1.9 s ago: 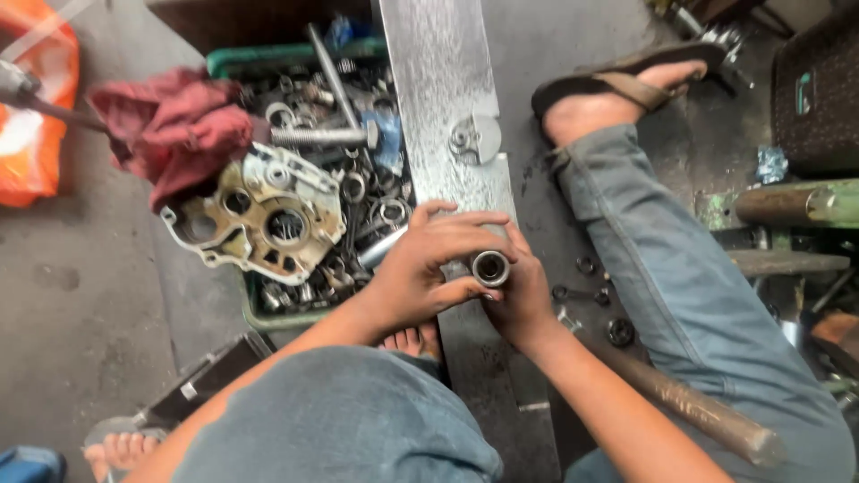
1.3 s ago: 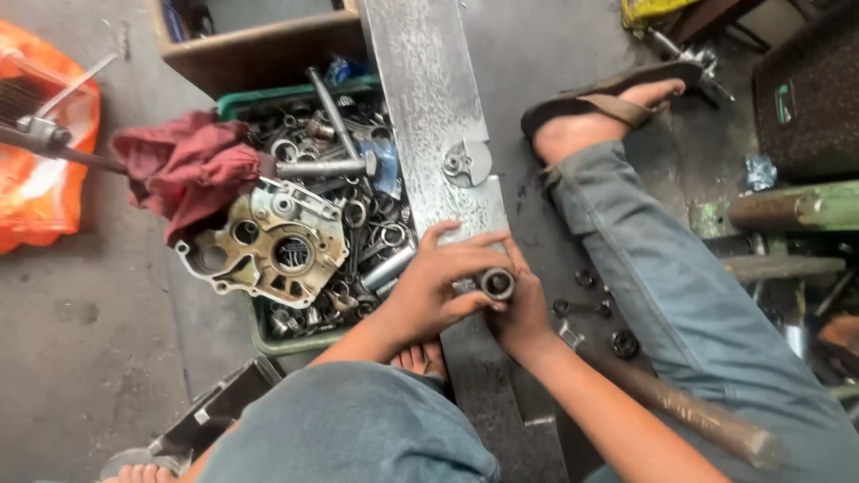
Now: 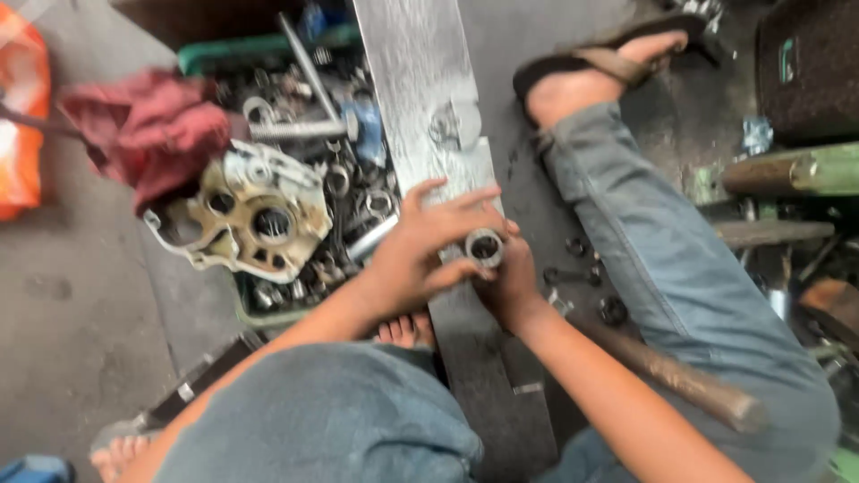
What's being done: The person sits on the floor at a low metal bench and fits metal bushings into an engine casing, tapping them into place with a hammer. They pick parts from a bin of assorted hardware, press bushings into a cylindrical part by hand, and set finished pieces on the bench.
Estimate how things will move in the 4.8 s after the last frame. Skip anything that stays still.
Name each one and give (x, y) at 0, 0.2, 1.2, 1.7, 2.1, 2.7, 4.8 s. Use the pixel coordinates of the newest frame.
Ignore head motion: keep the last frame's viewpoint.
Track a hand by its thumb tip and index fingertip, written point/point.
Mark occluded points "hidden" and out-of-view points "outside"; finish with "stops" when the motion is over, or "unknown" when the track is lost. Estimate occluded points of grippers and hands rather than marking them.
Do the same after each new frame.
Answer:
steel sleeve with round bore: (483, 248) (487, 258) (487, 244) (478, 243) (441, 219) (432, 235) hidden
long steel bolt: (485, 248) (489, 259) (489, 245) (487, 240) (534, 251) (604, 269) (604, 269)
left hand: (487, 273)/(501, 229) (486, 282)/(505, 234) (486, 275)/(498, 229) (476, 269)/(491, 228) (462, 243)/(461, 204) (443, 262)/(440, 215) unknown
right hand: (466, 254)/(474, 222) (466, 249)/(468, 228) (470, 253)/(477, 215) (469, 254)/(467, 223) (501, 232)/(514, 213) (530, 369)/(537, 338) (705, 397)/(704, 394)

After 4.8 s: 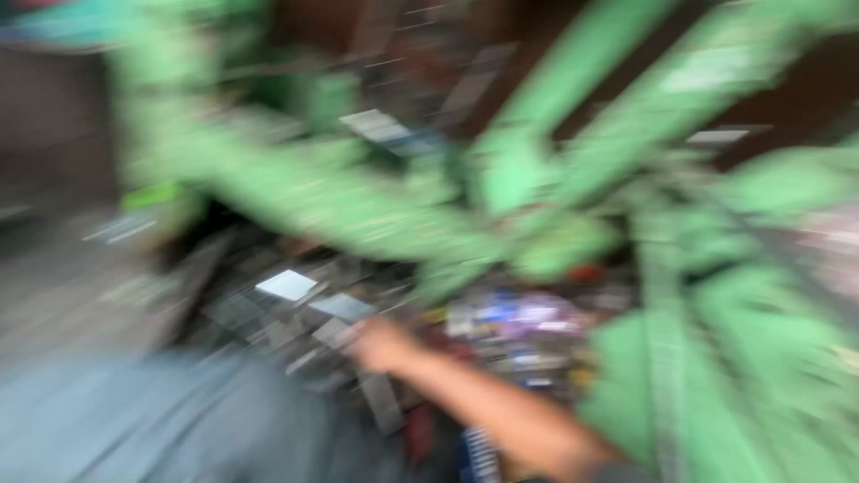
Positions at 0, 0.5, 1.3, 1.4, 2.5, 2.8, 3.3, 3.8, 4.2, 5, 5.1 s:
right hand: (352, 346)/(356, 341) outside outside outside outside outside outside outside outside outside outside

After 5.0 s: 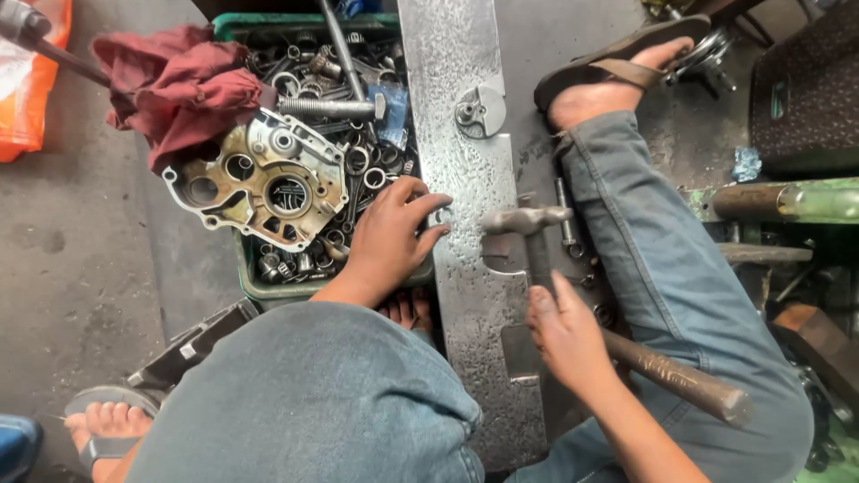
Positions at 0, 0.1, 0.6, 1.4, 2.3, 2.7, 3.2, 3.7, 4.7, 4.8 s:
small ball-peen hammer: (536, 248) (548, 254) (538, 259) (474, 258) (489, 266) (489, 250) (530, 246) (533, 241) (502, 231) (502, 231)
small metal ring bushing: (444, 216) (443, 220) (458, 226) hidden hidden hidden (400, 209) (415, 204) hidden hidden
left hand: (446, 231)/(443, 207) (447, 232)/(444, 212) (450, 225)/(452, 218) (411, 208)/(429, 214) (408, 202)/(424, 213) (395, 202)/(412, 208) (393, 203)/(405, 201) (410, 197)/(413, 191) (396, 196)/(398, 192) (394, 195)/(396, 191)
right hand: (532, 296)/(526, 286) (545, 297)/(536, 300) (540, 304)/(530, 301) (485, 292)/(509, 277) (499, 296)/(521, 282) (494, 285)/(512, 274) (531, 288)/(530, 281) (530, 261)/(545, 241) (561, 161)/(561, 154) (572, 164)/(568, 152)

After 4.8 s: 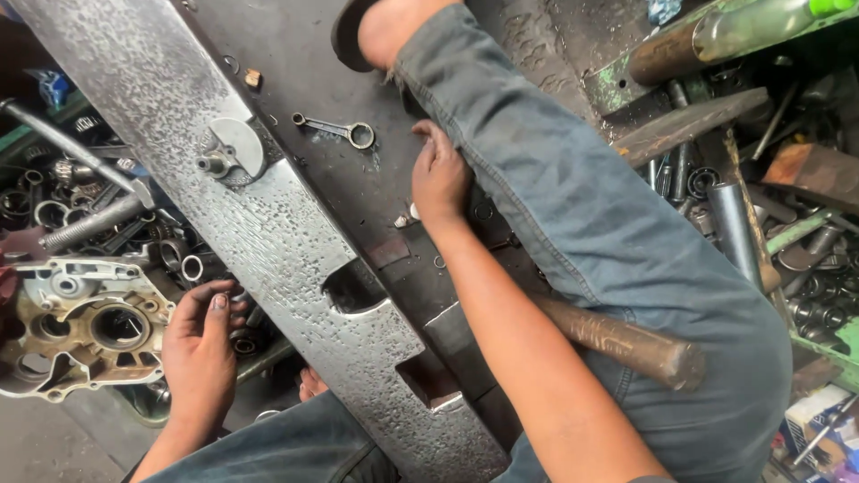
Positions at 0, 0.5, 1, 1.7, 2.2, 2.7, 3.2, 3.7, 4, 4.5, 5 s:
long notched steel beam: (258, 231) (258, 231) (258, 231) (258, 231) (258, 231) (258, 231) (255, 210) (232, 232) (248, 222) (298, 184) (308, 159)
left hand: (224, 298)/(230, 287) (226, 293)/(234, 282) (214, 293)/(232, 283) (194, 321)/(211, 309) (220, 319)/(244, 303) unknown
right hand: (429, 140)/(419, 127) (423, 156)/(419, 148) (469, 176)/(475, 176) (491, 188)/(487, 172) (403, 272)/(413, 234) (418, 429)/(437, 414) (431, 426)/(446, 390) (410, 480)/(430, 423) (414, 465)/(427, 422) (479, 367)/(483, 360) (470, 325)/(487, 314)

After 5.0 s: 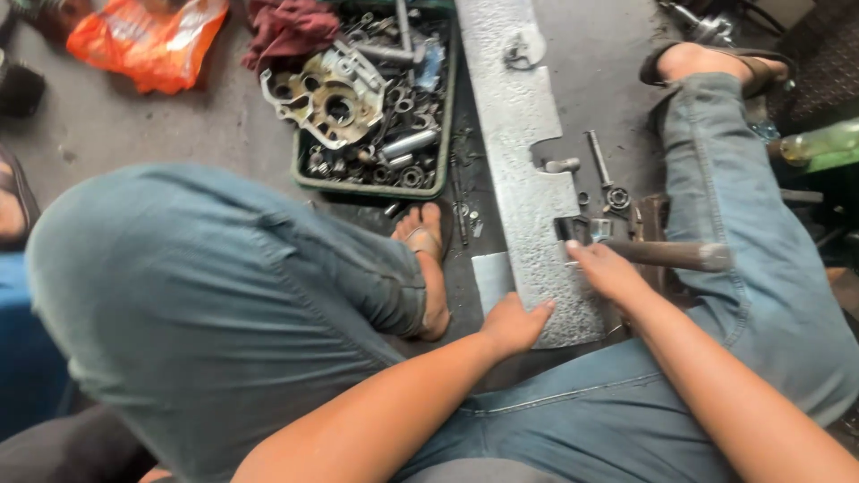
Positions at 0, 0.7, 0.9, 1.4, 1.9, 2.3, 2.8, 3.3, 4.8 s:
long notched steel beam: (518, 107) (523, 110) (485, 102) (466, 145) stops
round crank web with pin: (523, 50) (523, 50) (523, 50) (523, 50) (523, 50) (523, 50) (473, 67) (471, 76) (472, 74)
left hand: (552, 302)/(523, 304) (543, 289)/(498, 302) (541, 304)/(497, 287) unknown
right hand: (569, 247)/(574, 266) (562, 263)/(559, 277) (527, 270)/(543, 264) outside outside (572, 100)/(559, 95) (466, 64)/(465, 58) (467, 60)/(466, 61) (462, 65)/(475, 51)

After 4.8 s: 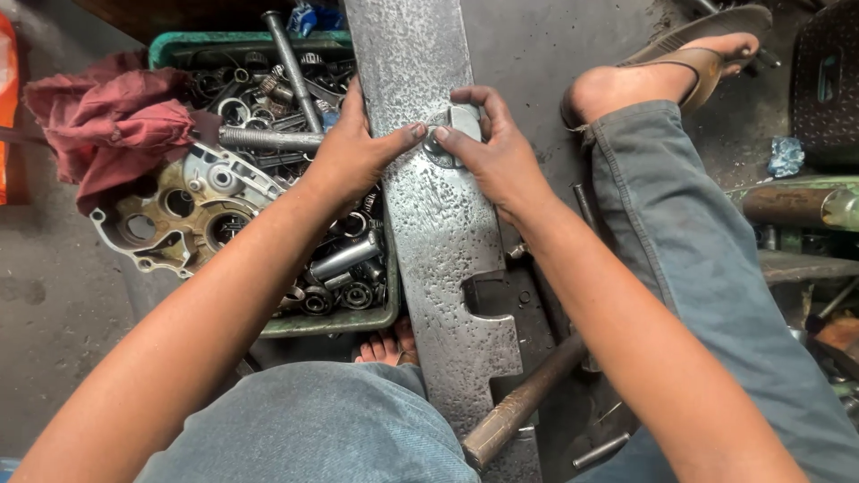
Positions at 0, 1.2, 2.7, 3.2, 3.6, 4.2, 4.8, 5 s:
round crank web with pin: (452, 137) (450, 141) (463, 153) (465, 153) (464, 149) (465, 151) (462, 143) (471, 125)
left hand: (422, 136)/(372, 68) (422, 140)/(390, 104) (446, 149)/(447, 126) (451, 150)/(444, 125) (451, 151)/(447, 126) (453, 150)/(449, 126) (454, 148)/(451, 125) (451, 146)/(447, 115)
right hand: (438, 133)/(452, 97) (445, 133)/(452, 134) (461, 136)/(461, 126) (457, 128)/(457, 121) (456, 129)/(456, 120) (459, 128)/(461, 116) (459, 125)/(459, 114) (468, 123)/(468, 102)

